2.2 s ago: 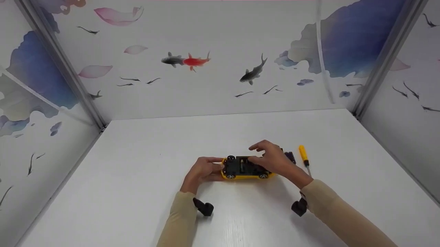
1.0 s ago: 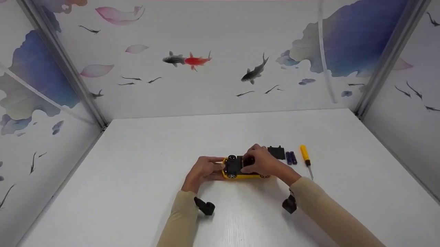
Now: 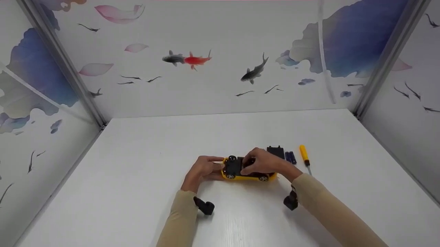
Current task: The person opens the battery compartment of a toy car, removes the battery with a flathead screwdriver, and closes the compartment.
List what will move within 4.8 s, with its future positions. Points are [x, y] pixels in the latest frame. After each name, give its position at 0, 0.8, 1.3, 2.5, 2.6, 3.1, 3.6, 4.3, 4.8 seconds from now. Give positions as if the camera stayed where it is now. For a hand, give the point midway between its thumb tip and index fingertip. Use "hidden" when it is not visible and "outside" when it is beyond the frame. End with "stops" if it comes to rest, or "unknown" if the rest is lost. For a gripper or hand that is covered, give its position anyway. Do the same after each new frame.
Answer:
black and gold battery: hidden [244, 163] [248, 157] [264, 154] [266, 152] [289, 144] [297, 146] [300, 151] [300, 154]
right hand: [245, 170] [246, 167] [250, 159] [267, 150] [269, 148] [290, 141] [298, 142] [301, 146] [300, 149]

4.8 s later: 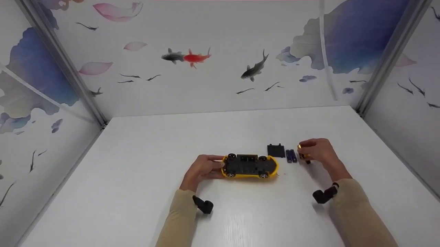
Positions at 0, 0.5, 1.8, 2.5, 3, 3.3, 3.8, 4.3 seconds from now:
yellow toy car: [250, 166] [249, 166] [244, 150] [248, 143] [249, 144] [248, 145] [240, 157] [238, 159]
left hand: [228, 162] [228, 162] [222, 150] [227, 149] [236, 157] [238, 158] [234, 146] [232, 150]
right hand: [301, 147] [298, 149] [284, 147] [268, 142] [269, 138] [266, 138] [255, 144] [252, 145]

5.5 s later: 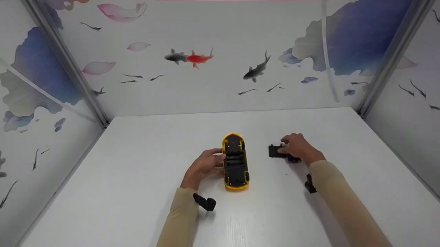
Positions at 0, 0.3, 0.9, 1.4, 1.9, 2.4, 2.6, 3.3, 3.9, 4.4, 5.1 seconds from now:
black battery compartment cover: [277, 152] [277, 152] [272, 147] [260, 143] [251, 145] [239, 155] [237, 158] stops
right hand: [282, 146] [282, 148] [278, 141] [267, 136] [258, 138] [248, 147] [245, 149] [244, 153] stops

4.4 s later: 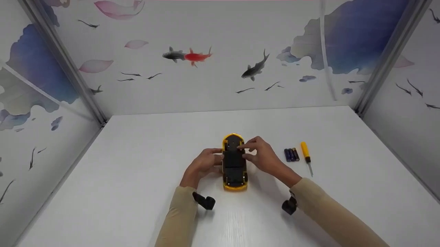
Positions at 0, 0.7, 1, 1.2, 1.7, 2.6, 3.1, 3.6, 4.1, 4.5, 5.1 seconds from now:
right hand: [244, 153] [243, 151] [242, 151] [242, 152] [245, 152] [244, 152] [244, 154] [245, 153] [246, 154] [245, 156] [235, 156]

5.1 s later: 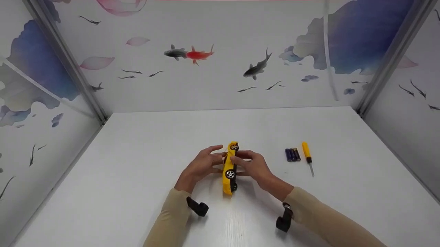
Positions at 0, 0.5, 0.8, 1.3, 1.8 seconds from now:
yellow toy car: [230, 167] [233, 160] [233, 156] [232, 158] [230, 161]
right hand: [236, 155] [242, 148] [243, 146] [243, 149] [244, 153]

